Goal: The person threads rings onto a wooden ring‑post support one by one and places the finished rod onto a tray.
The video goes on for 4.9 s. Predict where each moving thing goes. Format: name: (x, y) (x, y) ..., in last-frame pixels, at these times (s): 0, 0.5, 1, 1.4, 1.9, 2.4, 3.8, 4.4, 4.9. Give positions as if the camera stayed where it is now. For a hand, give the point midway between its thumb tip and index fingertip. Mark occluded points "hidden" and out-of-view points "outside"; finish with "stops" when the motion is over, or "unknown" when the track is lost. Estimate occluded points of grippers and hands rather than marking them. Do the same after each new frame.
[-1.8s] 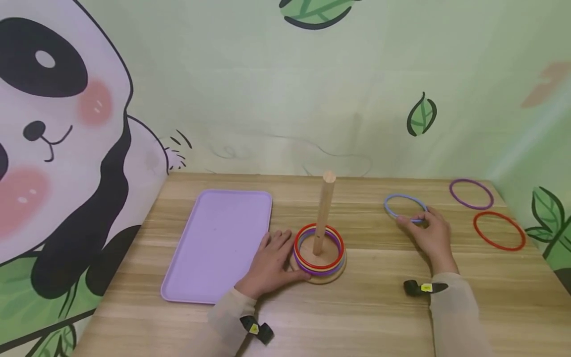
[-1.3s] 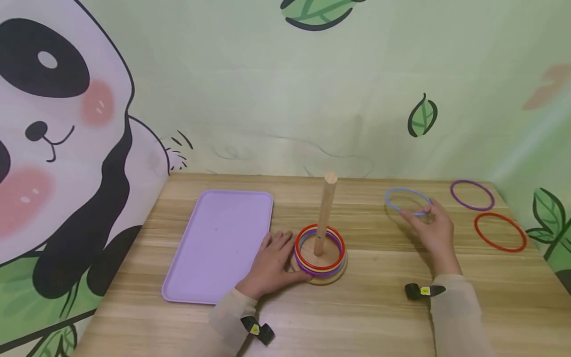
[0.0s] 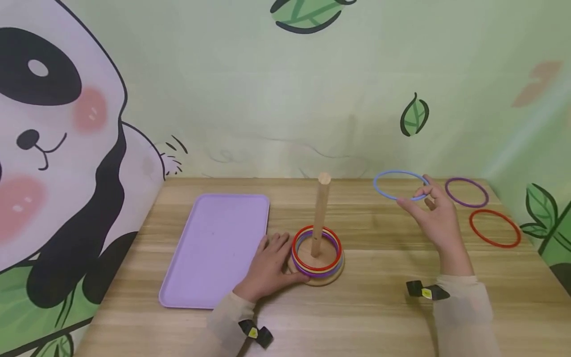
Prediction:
light blue plastic ring: (401, 185) (399, 185) (397, 183) (396, 181) (395, 178) (395, 171) (384, 152) (370, 146) (355, 152)
right hand: (396, 198) (394, 198) (393, 197) (392, 197) (392, 196) (392, 190) (384, 175) (373, 171) (361, 179)

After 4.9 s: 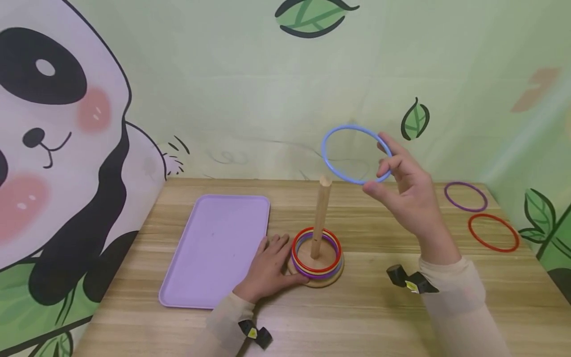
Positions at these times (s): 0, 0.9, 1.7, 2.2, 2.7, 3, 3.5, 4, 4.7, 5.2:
light blue plastic ring: (357, 155) (332, 179) (327, 191) (326, 198) (325, 204) (323, 208) (322, 213) (320, 220) (316, 233) (314, 238)
right hand: (362, 181) (340, 206) (335, 218) (334, 222) (333, 226) (332, 230) (330, 234) (327, 240) (321, 250) (318, 252)

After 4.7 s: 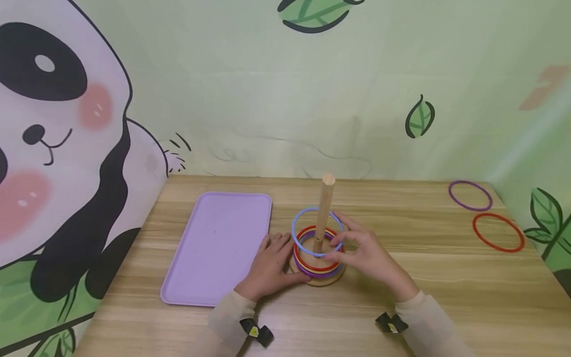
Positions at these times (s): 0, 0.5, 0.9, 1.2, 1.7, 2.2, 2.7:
light blue plastic ring: (318, 232) (316, 237) (317, 240) (318, 243) (319, 245) stops
right hand: (323, 249) (320, 251) (320, 253) (323, 255) (322, 251) (368, 215) unknown

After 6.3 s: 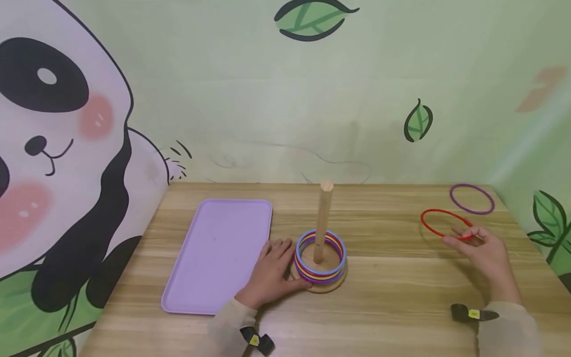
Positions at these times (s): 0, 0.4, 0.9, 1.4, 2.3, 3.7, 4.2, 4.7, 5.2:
red plastic ring: (447, 224) (446, 226) (445, 225) (446, 220) (447, 206) (435, 184) (430, 176) (426, 170) (419, 167)
right hand: (435, 235) (434, 235) (433, 236) (434, 231) (435, 223) (425, 202) (424, 197) (421, 190) (415, 188)

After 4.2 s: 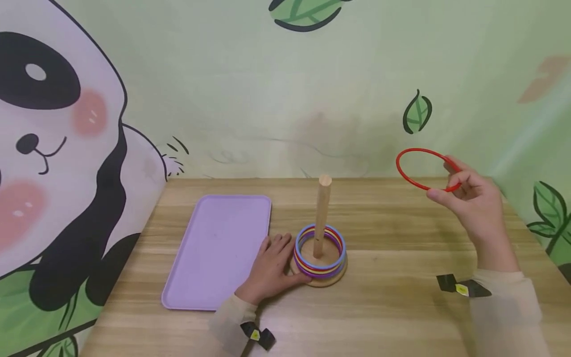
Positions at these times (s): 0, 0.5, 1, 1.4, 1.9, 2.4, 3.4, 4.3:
red plastic ring: (429, 170) (425, 164) (418, 161) (412, 157) (397, 158) (361, 163) (328, 190) (323, 211)
right hand: (423, 190) (420, 184) (414, 182) (412, 180) (399, 182) (368, 186) (339, 214) (328, 235)

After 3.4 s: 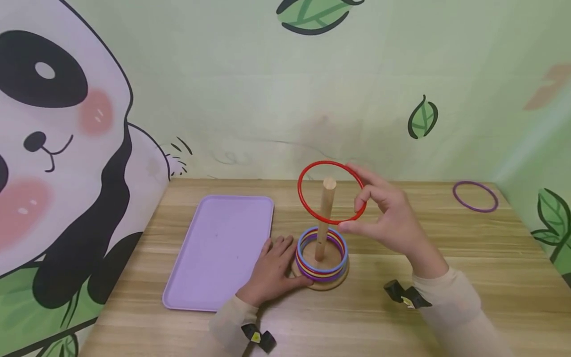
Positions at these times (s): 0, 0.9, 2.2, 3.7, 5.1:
red plastic ring: (332, 192) (326, 214) (324, 239) (322, 249) (322, 249)
right hand: (343, 217) (332, 238) (324, 257) (410, 217) (447, 216)

